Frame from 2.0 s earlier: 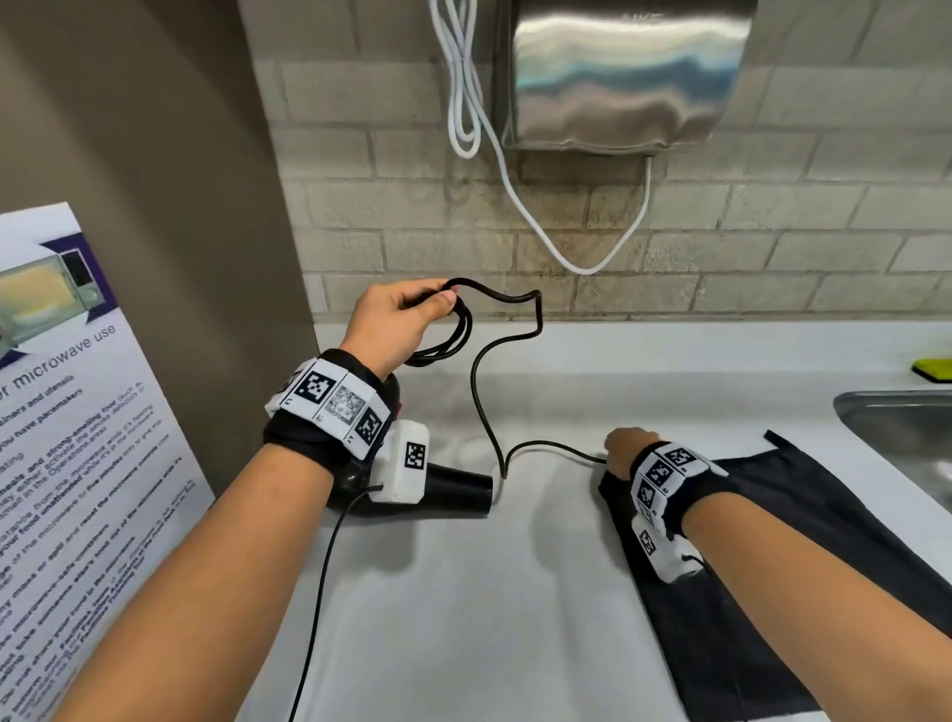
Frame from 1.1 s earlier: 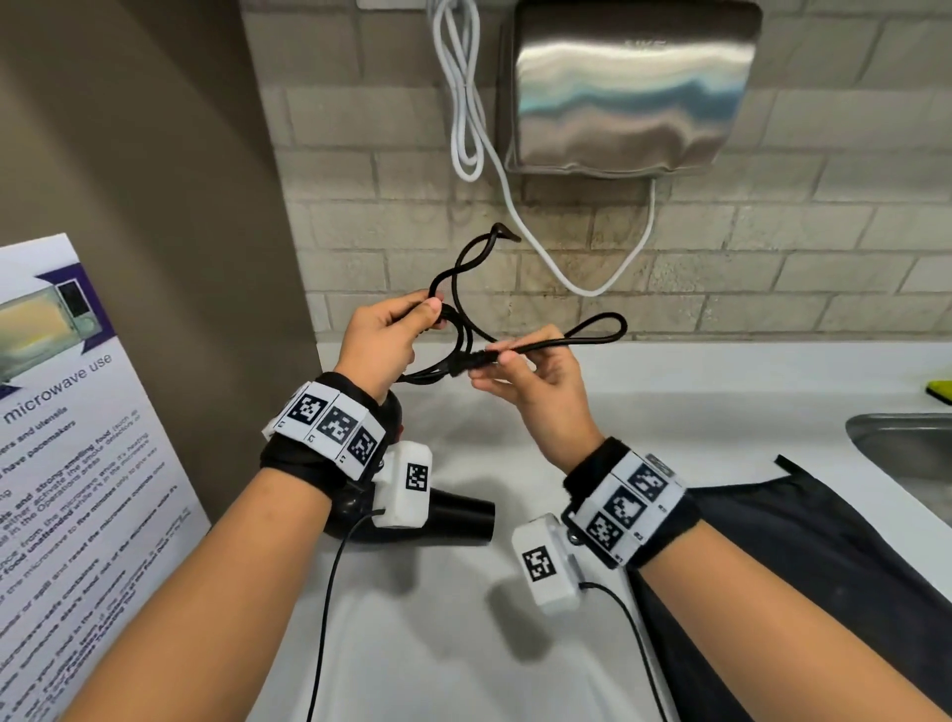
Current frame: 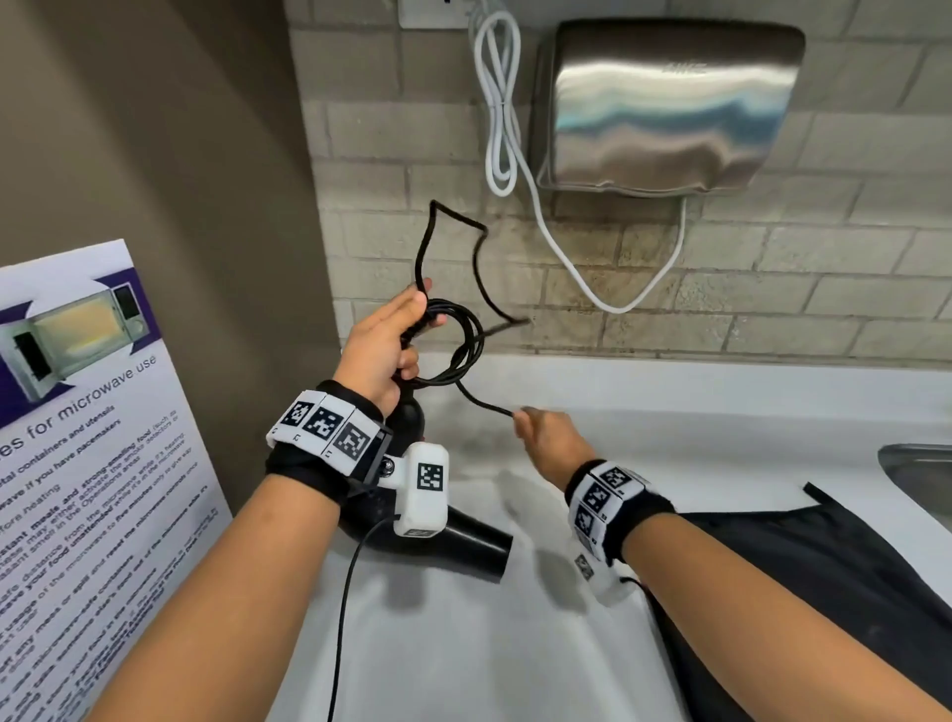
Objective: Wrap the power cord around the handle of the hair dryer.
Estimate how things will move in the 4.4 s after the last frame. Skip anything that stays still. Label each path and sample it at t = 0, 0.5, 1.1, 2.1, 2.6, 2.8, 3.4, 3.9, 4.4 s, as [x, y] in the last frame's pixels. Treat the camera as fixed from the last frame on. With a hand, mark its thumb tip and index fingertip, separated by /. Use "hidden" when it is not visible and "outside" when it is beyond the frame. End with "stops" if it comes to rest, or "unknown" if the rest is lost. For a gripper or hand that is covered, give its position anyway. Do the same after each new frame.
black hair dryer: [451, 537] [444, 551] [440, 555] [443, 552] [441, 554] [443, 552] [435, 556] [429, 529] [432, 534]
black power cord: [472, 339] [483, 345] [477, 342] [489, 355] [481, 356] [485, 367] [484, 364] [488, 381] [471, 367]
left hand: [421, 296]/[436, 288] [431, 299]/[448, 295] [445, 299]/[466, 305] [459, 303]/[477, 305] [456, 311]/[475, 301] [466, 313]/[477, 310] [471, 331]/[476, 325] [489, 354]/[491, 327] [465, 344]/[477, 323]
right hand: [519, 409]/[515, 434] [554, 381]/[542, 391] [477, 355]/[468, 360] [504, 327]/[497, 293] [490, 339]/[486, 300] [485, 325]/[483, 340] [490, 365]/[488, 389] [502, 295]/[505, 322] [520, 345]/[503, 369]

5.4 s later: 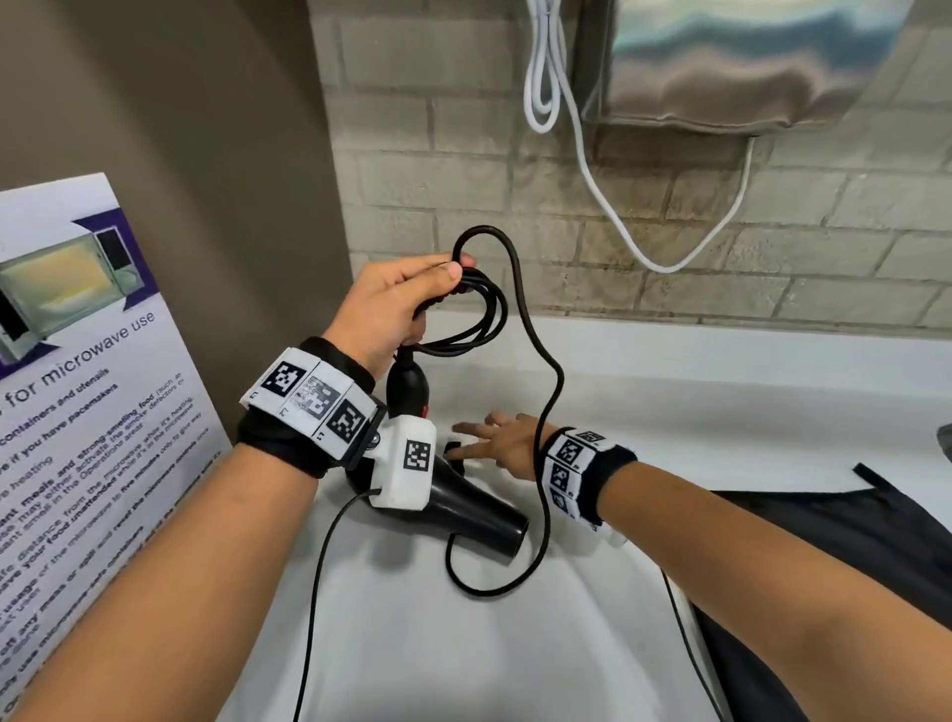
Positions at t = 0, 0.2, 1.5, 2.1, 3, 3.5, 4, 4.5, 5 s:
black hair dryer: [443, 502] [447, 499] [474, 501] [473, 499] [457, 507] [464, 515] [463, 516] [470, 517] [467, 529]
black power cord: [492, 310] [503, 313] [503, 313] [512, 304] [526, 318] [521, 313] [524, 322] [519, 340] [524, 330]
left hand: [450, 268]/[473, 262] [460, 272]/[479, 267] [489, 276]/[501, 263] [461, 257]/[475, 251] [482, 269]/[510, 270] [476, 260]/[497, 261] [492, 272]/[507, 259] [510, 279]/[519, 277] [499, 273]/[509, 290]
right hand: [501, 452]/[446, 449] [502, 466]/[465, 463] [504, 326]/[510, 316] [575, 349]/[573, 350] [480, 355]/[467, 327] [601, 379]/[589, 386] [531, 273]/[521, 275] [498, 308]/[519, 268] [555, 310]/[556, 335]

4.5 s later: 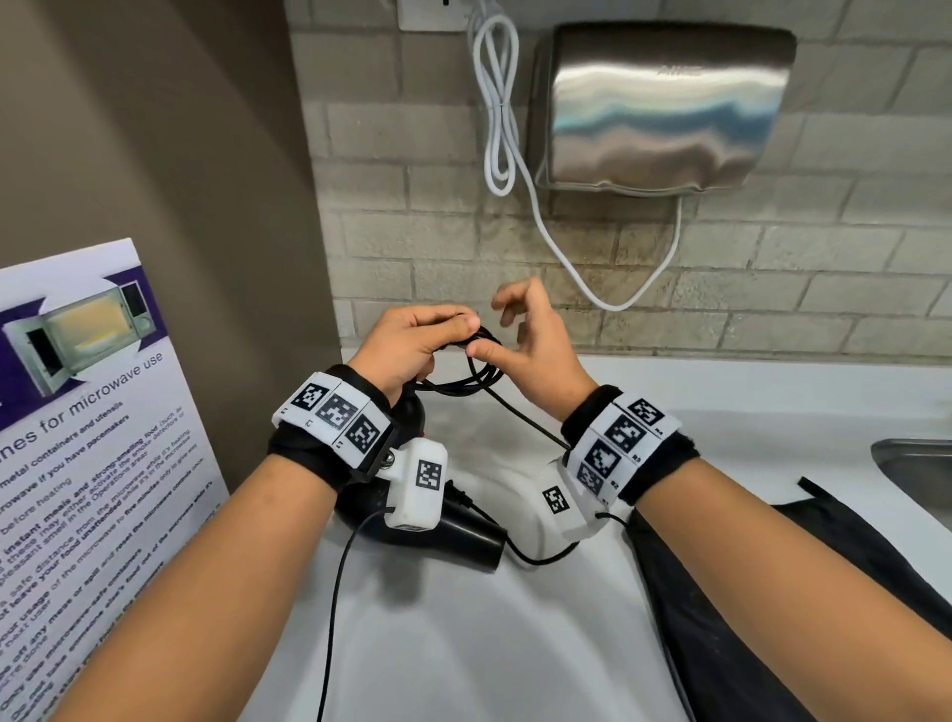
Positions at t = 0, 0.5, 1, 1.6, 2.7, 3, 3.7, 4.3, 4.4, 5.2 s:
black hair dryer: [443, 529] [441, 540] [433, 528] [435, 525] [454, 537] [450, 539] [436, 548] stops
black power cord: [483, 369] [488, 361] [496, 392] [470, 345] [494, 349] [497, 351] [488, 339] [500, 350] [500, 347] [490, 342]
left hand: [473, 318]/[480, 316] [464, 314]/[473, 327] [495, 368]/[507, 357] [440, 315]/[444, 301] [471, 308]/[480, 312] [486, 326]/[493, 330] [439, 294]/[452, 290] [465, 310]/[476, 301] [462, 306]/[474, 301] [435, 293]/[458, 301]
right hand: [464, 343]/[482, 308] [515, 344]/[517, 365] [511, 317]/[508, 336] [548, 437]/[536, 451] [509, 377]/[499, 362] [480, 347]/[513, 328] [610, 442]/[618, 454] [477, 396]/[457, 376] [476, 395]/[463, 386] [449, 394]/[439, 380]

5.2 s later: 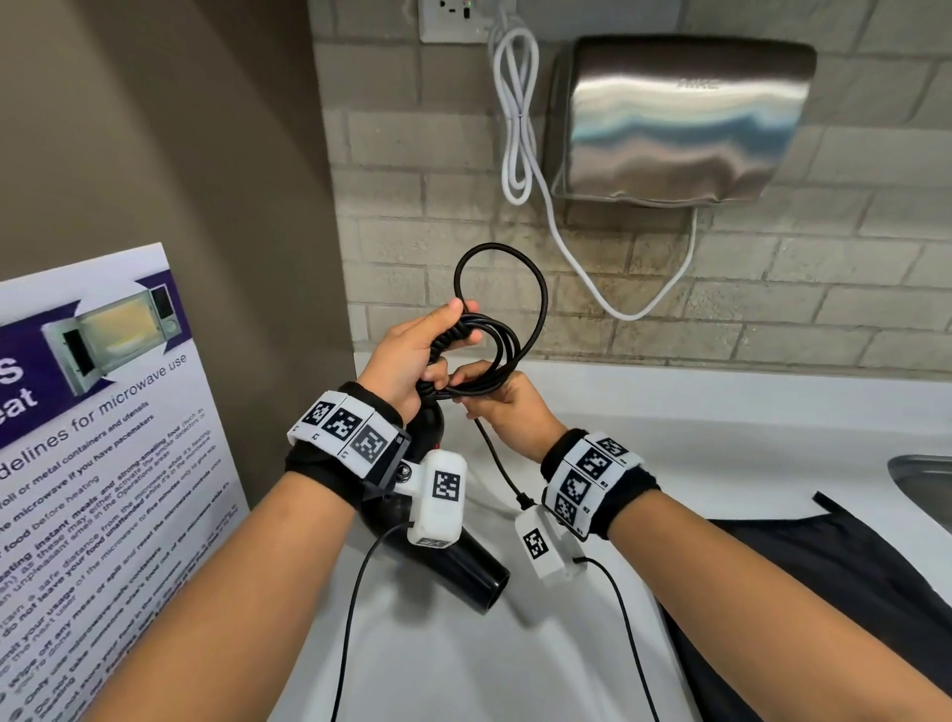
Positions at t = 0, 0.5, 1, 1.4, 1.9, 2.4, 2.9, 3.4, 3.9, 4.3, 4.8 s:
black hair dryer: [451, 557] [450, 557] [455, 557] [459, 556] [460, 554] [460, 550] [455, 545] [455, 532] [450, 508] [453, 516] [472, 536]
black power cord: [506, 350] [503, 352] [515, 360] [517, 362] [494, 365] [500, 362] [500, 368] [509, 377] [460, 339] [478, 348] [508, 360]
left hand: [453, 301]/[476, 309] [449, 301]/[471, 310] [477, 313]/[493, 320] [484, 310]/[500, 322] [474, 306]/[488, 312] [481, 329]/[492, 330] [485, 333]/[490, 335] [513, 358]/[520, 346] [457, 318]/[451, 294] [466, 329]/[462, 309] [490, 335]/[492, 317]
right hand: [463, 401]/[454, 387] [478, 393]/[471, 384] [545, 396]/[525, 380] [523, 301]/[518, 308] [485, 318]/[488, 317] [474, 356]/[456, 370] [513, 336]/[505, 343] [517, 305]/[510, 308] [602, 373]/[597, 385] [615, 377]/[571, 407] [570, 497]/[564, 491]

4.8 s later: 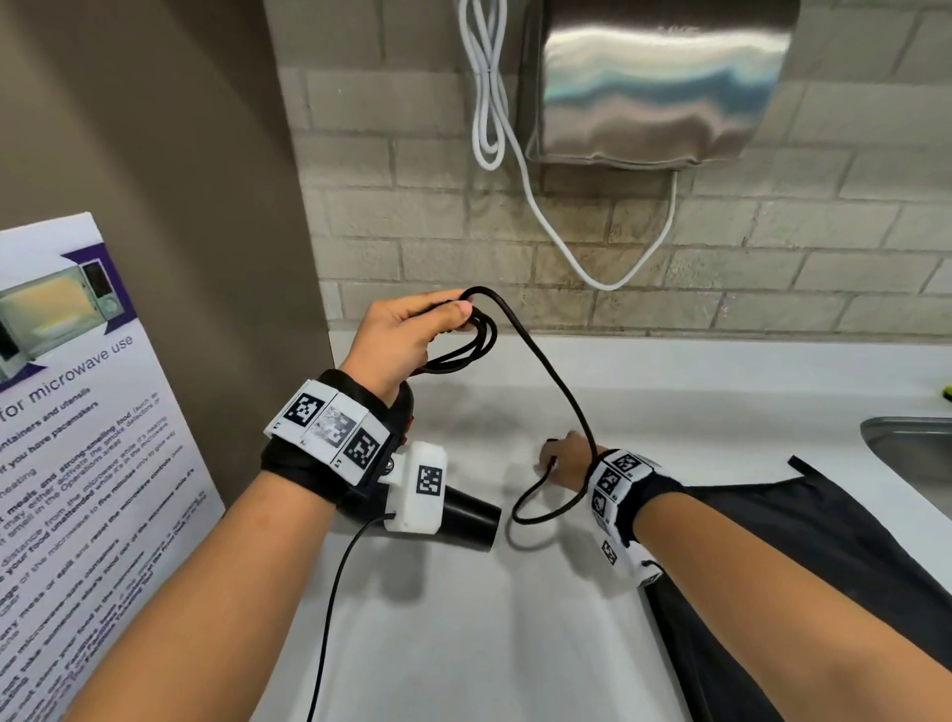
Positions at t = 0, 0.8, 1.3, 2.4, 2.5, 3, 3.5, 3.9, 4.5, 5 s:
black hair dryer: [448, 514] [446, 512] [438, 515] [436, 517] [439, 517] [438, 519] [433, 520] [422, 525] [429, 520] [440, 516]
black power cord: [483, 333] [471, 328] [469, 320] [476, 321] [480, 321] [468, 325] [474, 337] [460, 329] [473, 347] [488, 343]
left hand: [460, 307]/[463, 288] [442, 279]/[454, 281] [441, 287]/[459, 283] [434, 276]/[457, 274] [442, 280]/[463, 281] [441, 280]/[447, 294] [460, 330]/[460, 310] [419, 289]/[424, 291] [477, 323]/[480, 311] [471, 320]/[476, 295]
right hand: [550, 470]/[545, 464] [487, 343]/[483, 347] [458, 312]/[459, 280] [502, 260]/[475, 262] [479, 242]/[462, 253] [430, 324]/[441, 270] [441, 355]/[439, 362] [461, 338]/[466, 347] [522, 258]/[511, 275] [540, 422]/[549, 400]

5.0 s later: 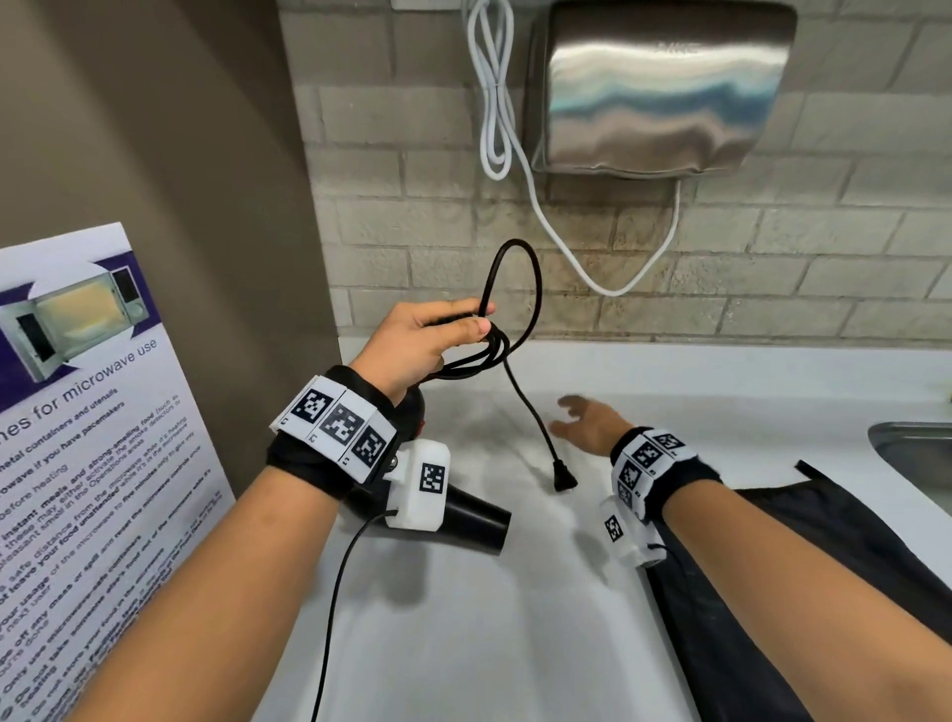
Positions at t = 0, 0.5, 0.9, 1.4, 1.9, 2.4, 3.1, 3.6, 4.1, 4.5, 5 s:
black power cord: [497, 347] [492, 336] [481, 321] [475, 320] [490, 331] [464, 321] [495, 332] [470, 335] [472, 333] [495, 347] [493, 326]
left hand: [480, 324]/[485, 301] [468, 303]/[480, 292] [450, 280]/[461, 277] [463, 295]/[478, 291] [462, 295]/[468, 283] [419, 276]/[439, 275] [464, 282]/[486, 284] [471, 276]/[476, 292] [452, 306]/[456, 301] [501, 324]/[501, 296] [479, 300]/[485, 284]
right hand: [547, 426]/[556, 405] [533, 399]/[529, 398] [527, 329]/[538, 317] [461, 329]/[469, 284] [523, 372]/[520, 371] [571, 441]/[568, 443] [509, 258]/[514, 275] [468, 328]/[493, 328] [459, 354]/[454, 358] [527, 286]/[528, 303] [538, 352]/[535, 370]

